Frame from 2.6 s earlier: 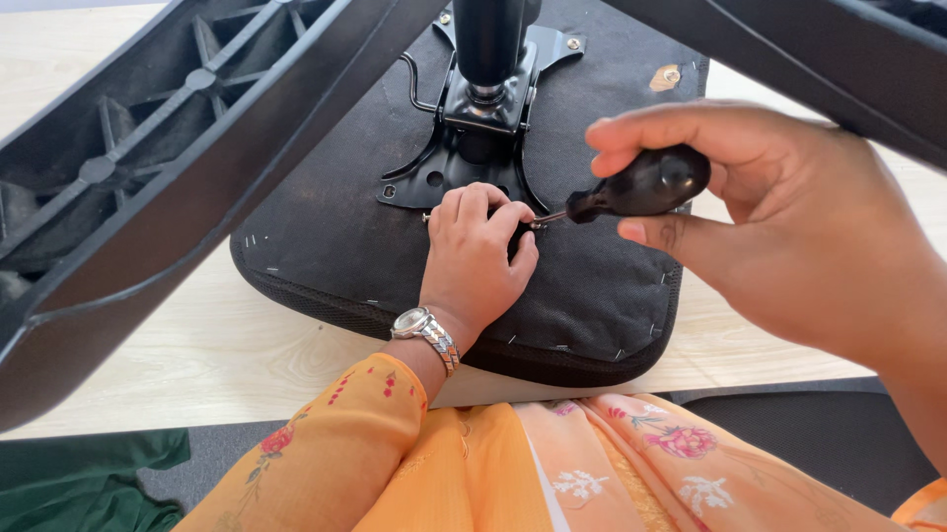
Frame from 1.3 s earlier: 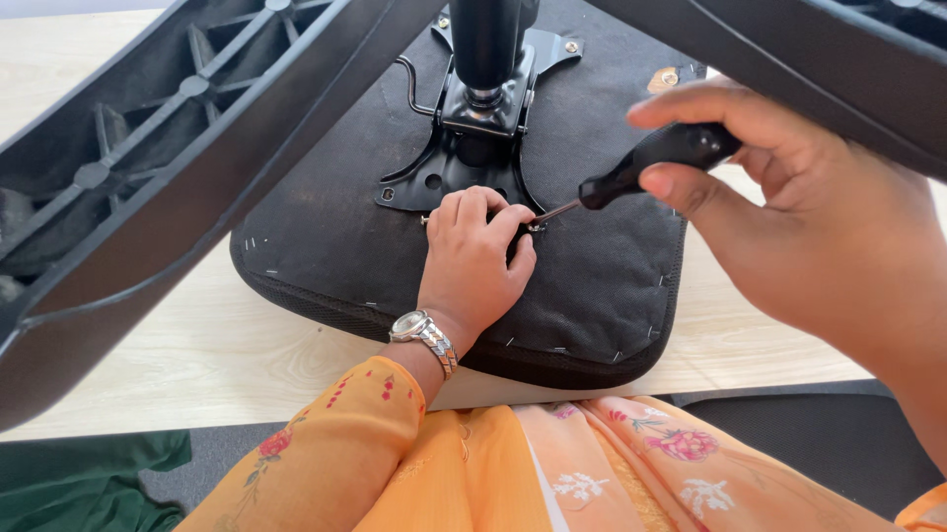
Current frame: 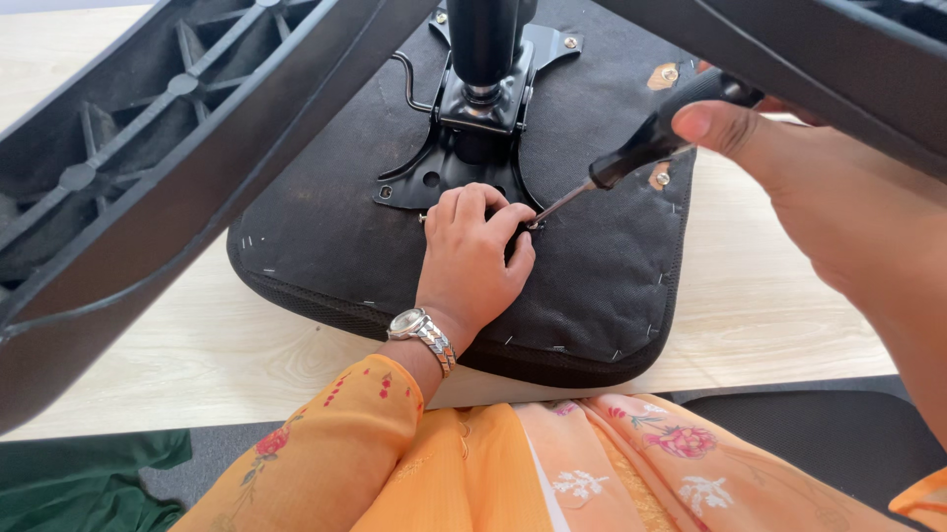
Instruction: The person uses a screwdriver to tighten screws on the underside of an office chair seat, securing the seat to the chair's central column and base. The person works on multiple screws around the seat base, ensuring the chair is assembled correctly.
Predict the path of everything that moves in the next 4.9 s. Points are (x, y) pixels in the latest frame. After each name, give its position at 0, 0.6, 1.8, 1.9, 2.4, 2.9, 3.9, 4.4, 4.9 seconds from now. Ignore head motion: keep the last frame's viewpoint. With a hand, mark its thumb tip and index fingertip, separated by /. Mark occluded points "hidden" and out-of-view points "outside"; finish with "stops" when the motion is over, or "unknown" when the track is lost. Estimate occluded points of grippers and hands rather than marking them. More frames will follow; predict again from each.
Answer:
black-handled screwdriver: (639, 152) (641, 153) (622, 176) (625, 175) (631, 174) (633, 176) (632, 177) (634, 183) (658, 181)
right hand: (700, 132)/(724, 118) (659, 120)/(674, 87) (633, 164)/(643, 143) (644, 167)/(649, 146) (632, 199)/(637, 139) (658, 200)/(651, 138) (642, 186)/(665, 138) (656, 196)/(681, 154) (688, 195)/(710, 170)

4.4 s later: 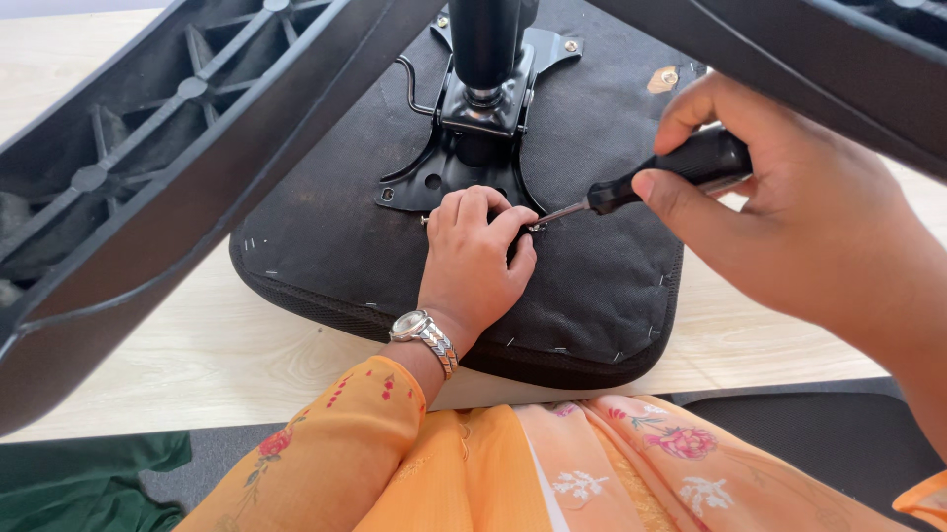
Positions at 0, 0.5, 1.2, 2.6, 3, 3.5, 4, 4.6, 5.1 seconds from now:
black-handled screwdriver: (636, 185) (660, 184) (614, 207) (574, 184) (580, 193) stops
left hand: (527, 240)/(532, 220) (526, 229)/(525, 219) (547, 217)/(521, 214) (538, 230)/(545, 217) (519, 226)/(524, 232) (519, 225)/(519, 222) (520, 229)/(518, 228) (536, 228)/(534, 228) (531, 231)/(529, 230)
right hand: (658, 198)/(683, 156) (690, 197)/(713, 173) (613, 271)/(611, 260) (570, 248)/(559, 216) (587, 231)/(588, 211) (585, 242)/(587, 220) (583, 244)/(583, 221) (580, 249)/(580, 226) (578, 252)/(579, 227)

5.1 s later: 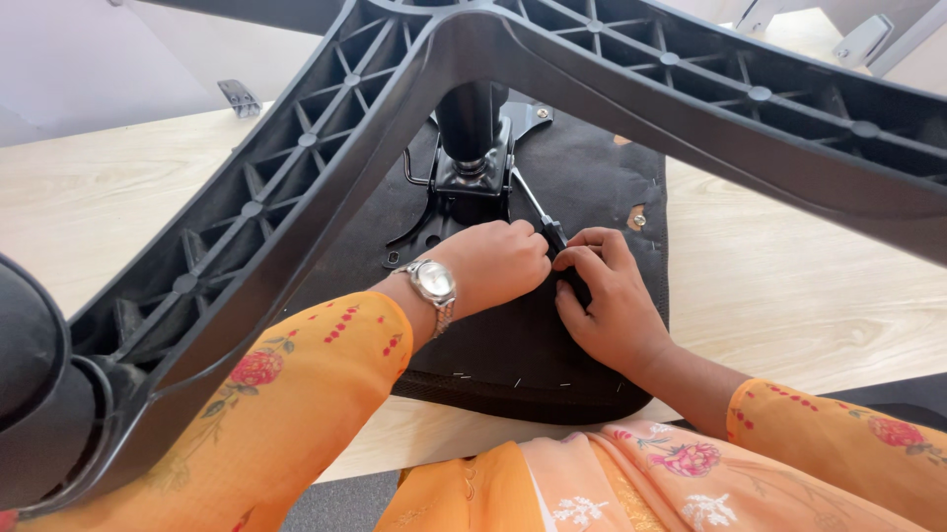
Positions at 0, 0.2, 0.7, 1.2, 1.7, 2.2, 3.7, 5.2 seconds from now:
left hand: (521, 272)/(519, 271) (516, 278)/(515, 272) (516, 278)/(515, 272) (518, 279)/(518, 279) (514, 269)/(518, 268) (512, 270)/(517, 264) (510, 274)/(520, 263) (512, 305)/(525, 270)

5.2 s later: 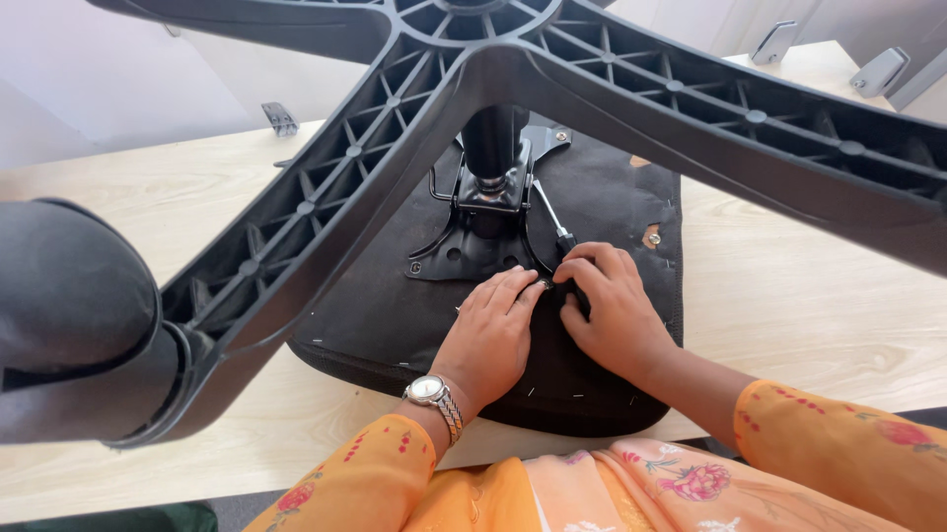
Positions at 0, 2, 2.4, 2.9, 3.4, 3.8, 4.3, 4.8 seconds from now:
black-handled screwdriver: (568, 245) (602, 240) (602, 242) (596, 246) (594, 263) (597, 236) (581, 254) (567, 267)
left hand: (525, 317)/(538, 284) (526, 309)/(522, 274) (526, 310)/(523, 275) (542, 305)/(541, 275) (547, 295)/(546, 280) (519, 290)/(543, 263) (548, 293)/(549, 279) (543, 295)/(545, 281)
right hand: (571, 302)/(561, 279) (607, 219)/(648, 181) (608, 218)/(649, 180) (591, 236)/(624, 189) (612, 285)/(596, 238) (606, 252)/(606, 193) (569, 275)/(576, 225) (571, 289)/(566, 228)

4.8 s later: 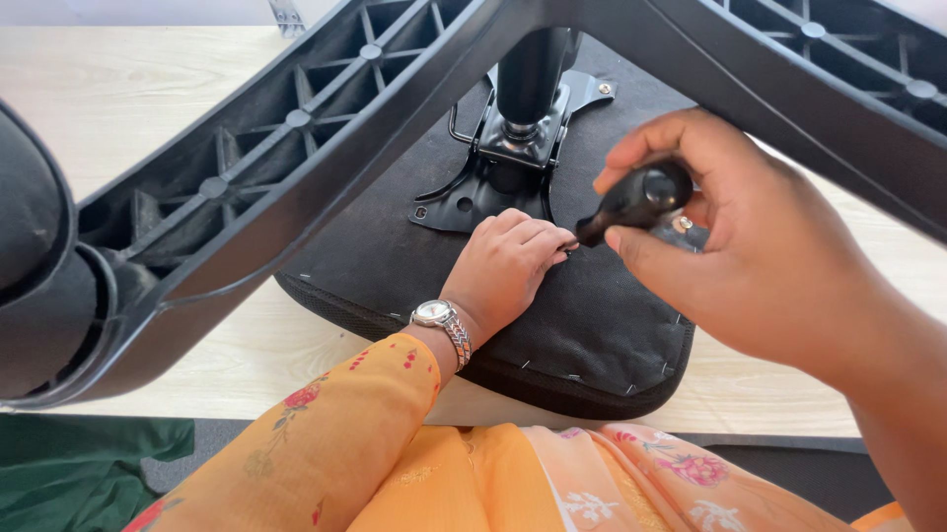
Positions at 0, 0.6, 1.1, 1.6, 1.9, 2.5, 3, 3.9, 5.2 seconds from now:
black-handled screwdriver: (616, 214) (629, 212) (616, 204) (617, 194) (608, 195) (577, 195) (580, 198) (605, 195) (604, 197)
right hand: (617, 240)/(623, 168) (617, 233)/(640, 160) (613, 233)/(640, 163) (615, 215)/(620, 149) (600, 214)/(590, 129) (601, 214)/(577, 140) (594, 208)/(587, 151) (588, 197)/(617, 130) (598, 197)/(617, 124)

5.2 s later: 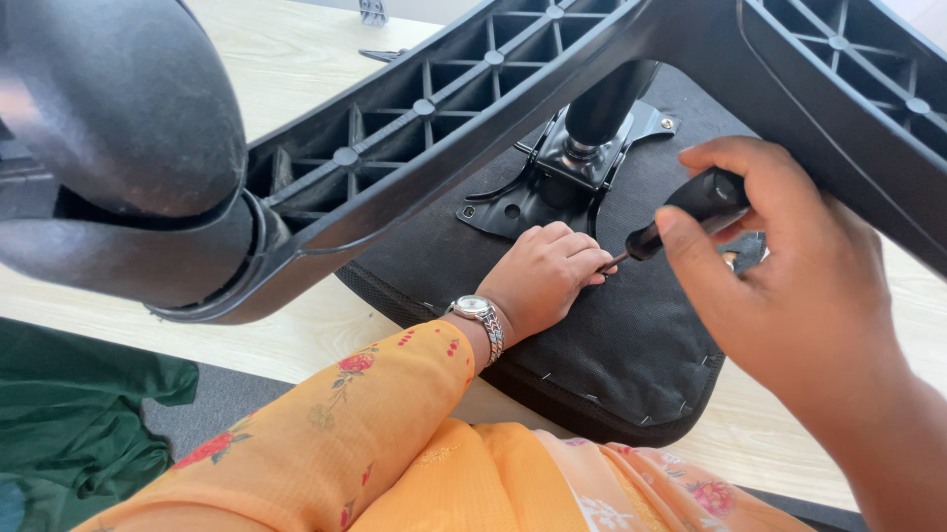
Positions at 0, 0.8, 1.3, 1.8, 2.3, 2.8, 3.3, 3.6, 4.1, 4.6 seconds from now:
black-handled screwdriver: (672, 225) (669, 222) (665, 224) (699, 219) (682, 207) (684, 213) (690, 207) (700, 206) (703, 216) (693, 205)
small silver screw: (607, 269) (613, 267) (615, 271) (623, 273) (611, 271) (623, 266) (620, 271) (623, 271) (632, 267) (625, 273)
left hand: (604, 279)/(608, 262) (602, 277)/(610, 260) (604, 273)/(609, 264) (585, 267)/(615, 255) (594, 277)/(615, 258) (606, 271)/(616, 261) (605, 270)/(620, 263) (608, 270)/(614, 264) (589, 264)/(624, 254) (608, 271)/(621, 257)
right hand: (667, 224)/(699, 158) (666, 240)/(675, 157) (664, 250)/(670, 169) (688, 237)/(706, 174) (709, 229)/(715, 144) (689, 233)/(701, 164) (712, 228)/(719, 159) (698, 218)/(733, 133) (703, 223)/(728, 159) (717, 215)/(735, 131)

